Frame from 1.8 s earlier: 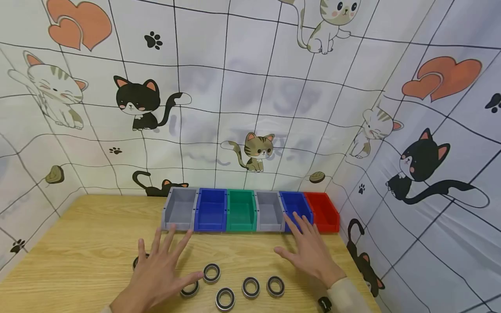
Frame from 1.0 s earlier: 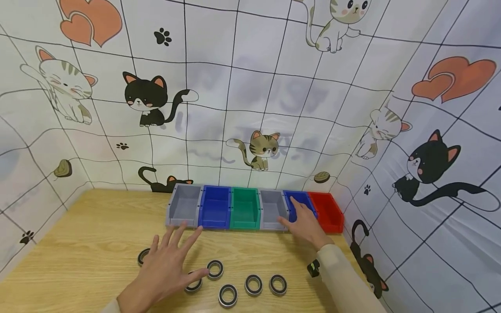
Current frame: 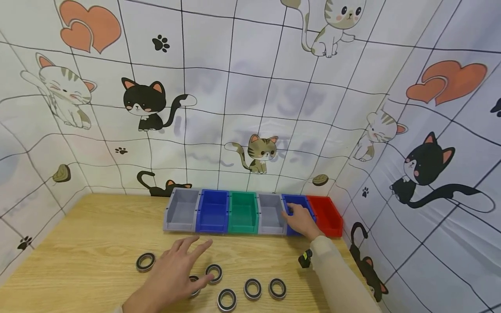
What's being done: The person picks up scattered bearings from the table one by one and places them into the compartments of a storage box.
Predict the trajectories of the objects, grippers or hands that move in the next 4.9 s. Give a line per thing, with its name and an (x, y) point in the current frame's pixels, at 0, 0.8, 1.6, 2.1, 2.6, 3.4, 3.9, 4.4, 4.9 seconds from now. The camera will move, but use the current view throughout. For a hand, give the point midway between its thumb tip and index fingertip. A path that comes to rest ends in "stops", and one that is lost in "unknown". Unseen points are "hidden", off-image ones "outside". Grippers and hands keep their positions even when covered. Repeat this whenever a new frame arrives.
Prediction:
multicolored six-compartment storage box: (254, 214) (244, 221) (229, 230) stops
black and silver ring bearing: (146, 262) (146, 262) (146, 262) (146, 262) (147, 264) (149, 268) (151, 269) (150, 263) (143, 247)
left hand: (216, 259) (231, 264) (247, 266) (221, 264) (168, 267) (154, 277) (157, 268) (158, 264) (152, 245)
right hand: (288, 209) (280, 218) (266, 226) stops

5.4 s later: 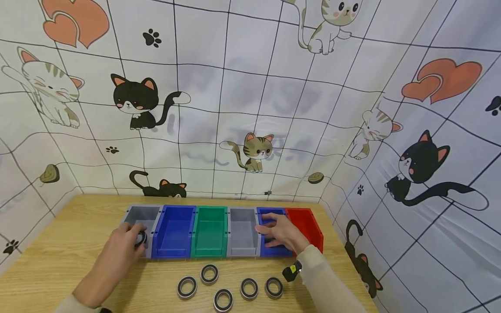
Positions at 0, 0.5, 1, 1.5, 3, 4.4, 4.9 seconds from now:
black and silver ring bearing: (138, 237) (142, 233) (146, 230) (147, 229) (143, 232) stops
left hand: (146, 237) (150, 231) (151, 230) (148, 229) (196, 263) (200, 291) (199, 292)

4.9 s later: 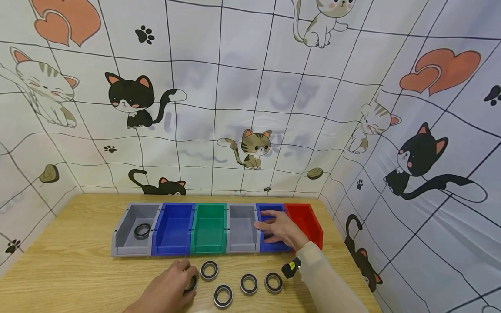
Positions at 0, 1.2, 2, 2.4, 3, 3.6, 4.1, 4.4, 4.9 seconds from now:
black and silver ring bearing: (189, 282) (177, 259) (175, 239) (177, 233) (180, 229) stops
left hand: (199, 288) (188, 261) (184, 238) (186, 234) (188, 230) (186, 226) (185, 231) (194, 240) (217, 268)

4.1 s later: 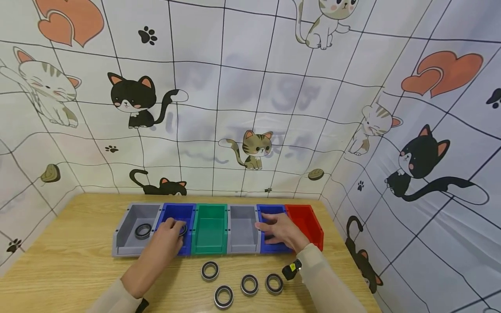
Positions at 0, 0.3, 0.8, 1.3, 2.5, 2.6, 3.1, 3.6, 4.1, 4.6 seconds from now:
black and silver ring bearing: (210, 270) (210, 270) (210, 270) (211, 270) (211, 271) (211, 271) (212, 266) (212, 260) (212, 250) (212, 241)
left hand: (186, 231) (195, 241) (218, 269) (221, 274) (220, 278) (221, 278) (222, 271) (222, 264) (221, 255) (222, 243)

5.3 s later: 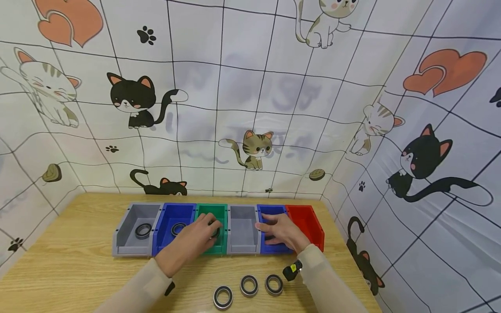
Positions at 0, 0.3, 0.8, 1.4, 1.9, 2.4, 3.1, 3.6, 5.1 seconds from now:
left hand: (222, 233) (222, 232) (221, 230) (222, 231) (222, 231) (221, 231) (211, 219) (199, 218) (197, 221)
right hand: (262, 221) (261, 221) (262, 221) (261, 221) (262, 221) (261, 222) (262, 222) (262, 222) (238, 261)

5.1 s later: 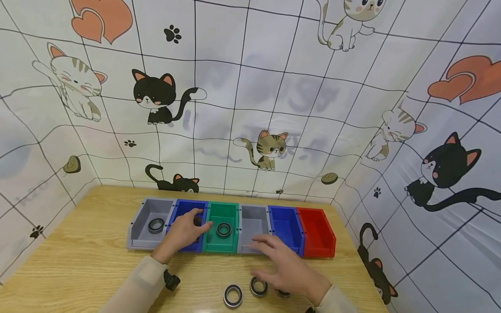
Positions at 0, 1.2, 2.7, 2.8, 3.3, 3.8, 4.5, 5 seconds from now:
black and silver ring bearing: (233, 296) (232, 296) (246, 270) (247, 267) (253, 253) (256, 240) (253, 231) (252, 229)
right hand: (251, 259) (229, 309) (243, 278) (246, 274) (251, 261) (255, 248) (252, 238) (251, 233)

